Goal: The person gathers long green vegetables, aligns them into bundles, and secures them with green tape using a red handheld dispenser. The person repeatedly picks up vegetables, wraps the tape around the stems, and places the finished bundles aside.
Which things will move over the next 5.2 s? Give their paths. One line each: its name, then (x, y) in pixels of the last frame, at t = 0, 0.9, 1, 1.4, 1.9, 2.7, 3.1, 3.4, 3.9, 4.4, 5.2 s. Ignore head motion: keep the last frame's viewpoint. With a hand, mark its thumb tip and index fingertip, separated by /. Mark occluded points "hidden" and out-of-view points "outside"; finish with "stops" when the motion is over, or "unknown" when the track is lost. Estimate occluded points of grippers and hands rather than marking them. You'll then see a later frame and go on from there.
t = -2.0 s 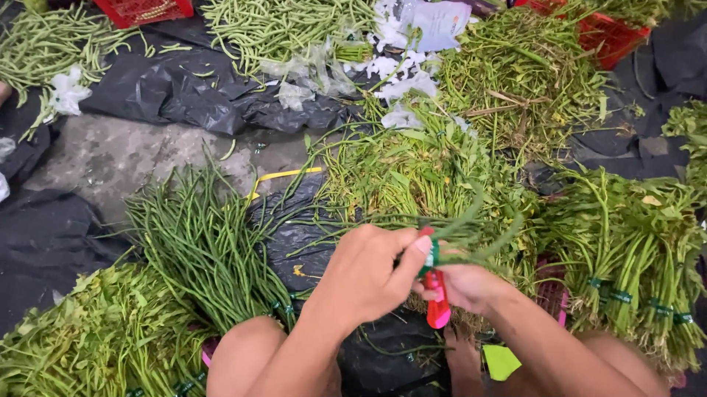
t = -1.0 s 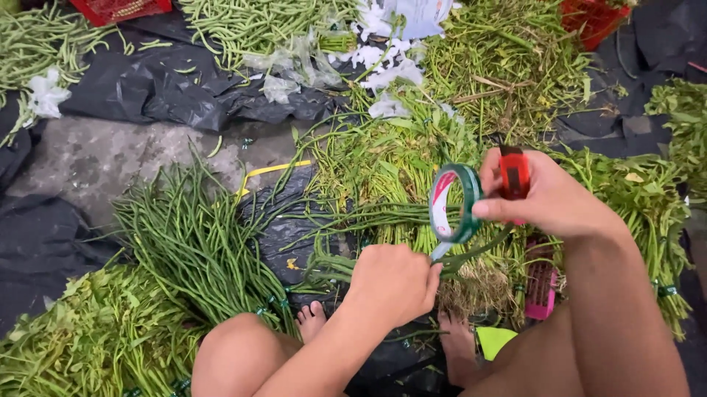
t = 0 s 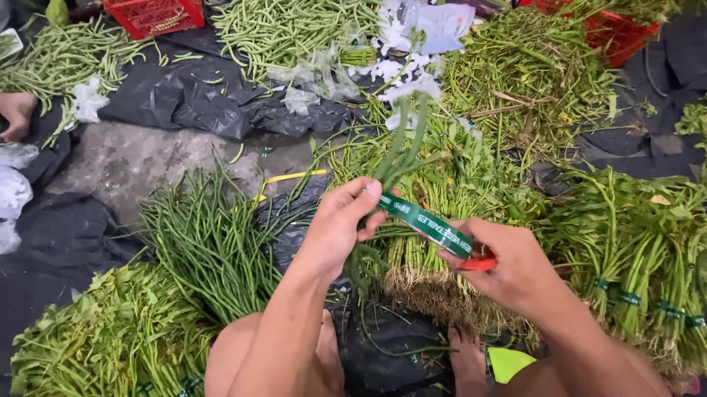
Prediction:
green tape roll: (440, 233) (404, 239) (411, 229) (415, 210) (439, 197) (473, 187) (479, 190) (483, 196) (474, 171) (469, 178) (436, 162)
red utility knife: (477, 265) (433, 263) (434, 263) (431, 268) (433, 275) (436, 276) (425, 262) (432, 260) (467, 236) (476, 225) (474, 194)
bundle of long green beans: (376, 196) (390, 214) (389, 211) (384, 216) (386, 224) (384, 234) (378, 232) (372, 224) (378, 226) (385, 227) (85, 242)
left hand: (375, 182)/(391, 192) (398, 227)/(405, 220) (398, 225)/(403, 218) (397, 223)/(397, 227) (397, 228)/(402, 231) (395, 246)/(396, 239) (393, 243)/(391, 240) (393, 228)/(388, 229) (397, 229)/(386, 230) (389, 236)/(379, 221) (106, 235)/(96, 235)
right hand: (455, 259)/(451, 241) (428, 231)/(412, 225) (428, 230)/(411, 227) (421, 238)/(411, 246) (422, 246)/(417, 258) (419, 249)/(414, 251) (414, 249)/(419, 265) (425, 237)/(418, 249) (462, 208)/(452, 211) (474, 196)/(465, 198) (473, 164)/(469, 161)

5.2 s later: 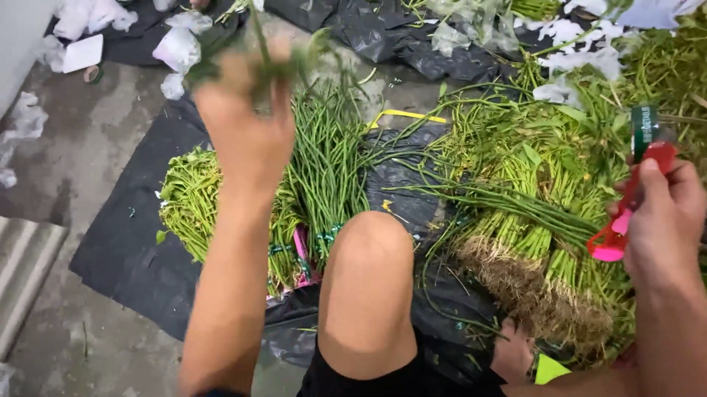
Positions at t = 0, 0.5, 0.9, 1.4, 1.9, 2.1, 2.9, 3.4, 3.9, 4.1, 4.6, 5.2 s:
green tape roll: (643, 131) (507, 235) (480, 264) (465, 281) (499, 270) stops
red utility knife: (630, 200) (473, 235) (457, 303) (460, 302) (474, 268) (518, 244) (561, 242) (595, 185) (599, 216) (587, 227) (578, 224) (668, 228)
bundle of long green beans: (268, 75) (343, 152) hidden hidden hidden hidden hidden hidden hidden hidden hidden hidden
bundle of long green beans: (506, 204) (506, 204) (506, 204) (506, 204) (506, 204) (506, 204) (505, 206) (542, 169) (547, 154) (532, 157) (516, 165) (584, 204)
left hand: (286, 76)/(281, 70) (304, 173)/(309, 143) (495, 154)/(505, 113) (474, 178)/(464, 147) (498, 190)/(490, 157) (507, 194)/(496, 160) (509, 195)/(499, 161) (521, 190)/(502, 189) (547, 102)/(568, 132) (541, 100)/(549, 112) (531, 65)/(543, 97) (632, 216)/(581, 233)
right hand: (652, 165)/(646, 161) (462, 256)/(459, 232) (435, 297)/(444, 296) (448, 296)/(450, 291) (461, 255)/(465, 261) (502, 230)/(506, 227) (548, 237)/(550, 230) (588, 189)/(587, 189) (578, 214)/(570, 195) (570, 221)/(559, 202) (551, 225)/(554, 203) outside/(669, 157)

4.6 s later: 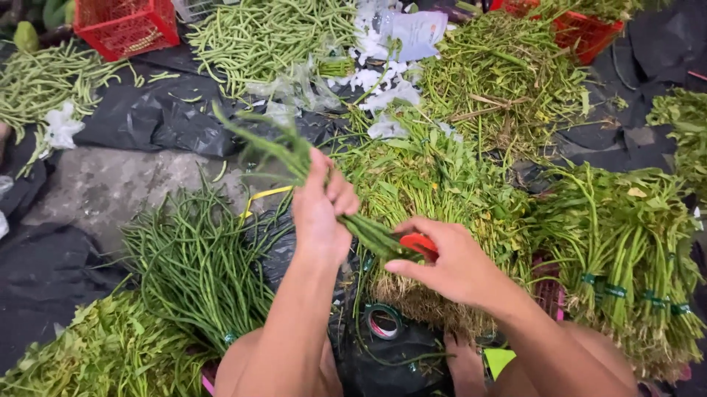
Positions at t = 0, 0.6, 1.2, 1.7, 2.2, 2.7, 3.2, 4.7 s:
red utility knife: (420, 246) (471, 223) (411, 252) (419, 245) (451, 225) (446, 222) (442, 213) (439, 223)
bundle of long green beans: (353, 218) (414, 230) (360, 222) (368, 225) (405, 222) (400, 219) (398, 217) (406, 224)
left hand: (308, 147)/(331, 167) (437, 235)/(412, 268) (317, 188)/(361, 200) (326, 183)/(360, 195) (397, 204)/(418, 224) (406, 219)/(419, 214) (404, 221)/(414, 209) (409, 236)/(385, 206)
right hand: (401, 259)/(397, 236) (470, 180)/(444, 168) (377, 268)/(393, 254) (400, 243)/(394, 244) (424, 215)/(422, 218) (418, 202)/(423, 195) (418, 199)/(419, 196) (408, 212)/(414, 204)

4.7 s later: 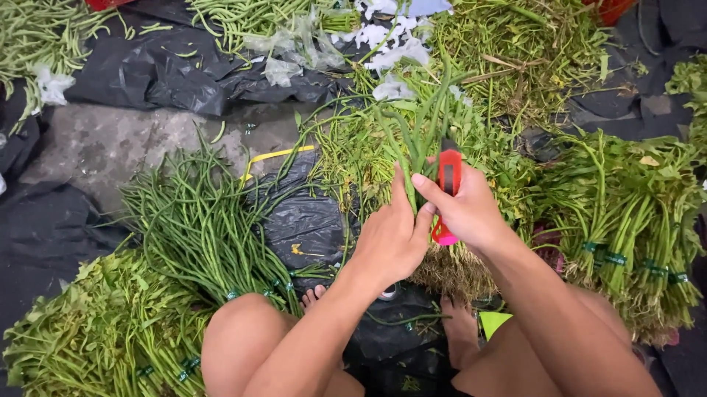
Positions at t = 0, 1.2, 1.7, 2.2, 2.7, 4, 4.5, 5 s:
red utility knife: (447, 192) (444, 188) (457, 174) (476, 190) (485, 183) (470, 176) (446, 193) (508, 165)
bundle of long green beans: (416, 187) (401, 179) (396, 184) (450, 188) (449, 188) (441, 182) (403, 189) (384, 191)
left hand: (416, 203)/(392, 174) (397, 175)/(408, 185) (370, 175)/(381, 166) (412, 197)/(431, 207) (416, 206)/(424, 185) (422, 206)/(426, 200) (373, 151)/(388, 163) (330, 137)/(350, 144)
right hand: (416, 179)/(422, 172) (410, 196)/(427, 214) (436, 170)/(428, 179) (445, 159)/(445, 160) (453, 154)/(461, 169) (418, 164)/(447, 197) (409, 186)/(426, 219) (479, 140)/(462, 167)

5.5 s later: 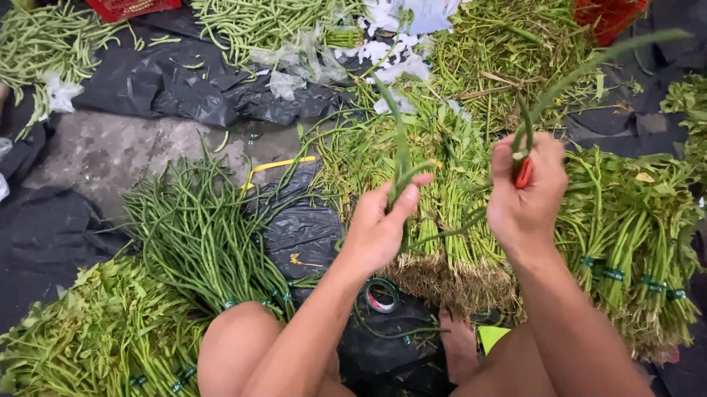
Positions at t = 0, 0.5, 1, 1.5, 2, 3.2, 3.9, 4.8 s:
red utility knife: (524, 173) (489, 189) (458, 198) (445, 201) (443, 201) (475, 199) (441, 207) (446, 212)
bundle of long green beans: (407, 204) (445, 197) (400, 189) (399, 186) (400, 186) (345, 193) (385, 193) (392, 196)
left hand: (413, 188)/(430, 190) (426, 203)/(438, 214) (377, 167)/(399, 159) (385, 172)/(407, 173) (401, 176)/(417, 173) (267, 146)/(298, 156) (389, 164)/(400, 174) (393, 174)/(411, 157)
right hand: (500, 140)/(490, 167) (454, 168)/(456, 173) (420, 198)/(419, 205) (411, 202)/(413, 218) (410, 206)/(409, 216) (461, 176)/(437, 190) (423, 198)/(413, 194) (433, 192)/(421, 189)

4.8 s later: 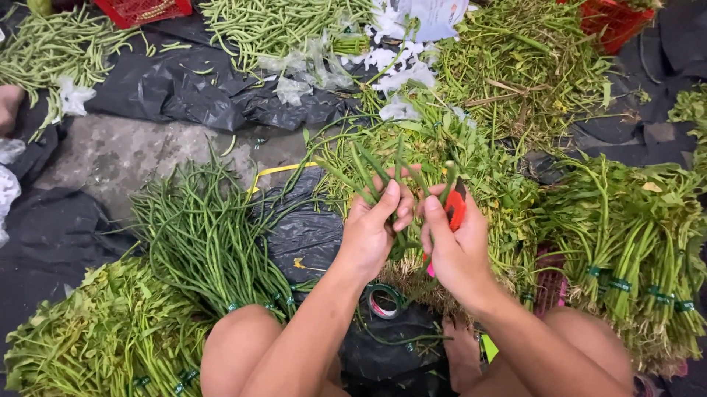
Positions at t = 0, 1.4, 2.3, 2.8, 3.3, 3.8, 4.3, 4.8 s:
red utility knife: (449, 221) (572, 164) (527, 160) (524, 161) (476, 202) (466, 211) (472, 207) (484, 205)
bundle of long green beans: (394, 204) (150, 185) (213, 176) (255, 182) (407, 210) (418, 221) (428, 220) (433, 209)
left hand: (396, 183)/(414, 165) (130, 155)/(147, 152) (190, 152)/(213, 153) (240, 149)/(263, 154) (419, 209)/(431, 207) (432, 221)/(438, 248) (437, 231)/(446, 249) (432, 218)/(433, 221)
right hand: (436, 201)/(423, 197) (554, 136)/(548, 136) (524, 145)/(514, 137) (516, 147)/(512, 139) (433, 203)/(431, 195) (435, 198)/(433, 229) (438, 199)/(437, 209) (461, 169)/(455, 165)

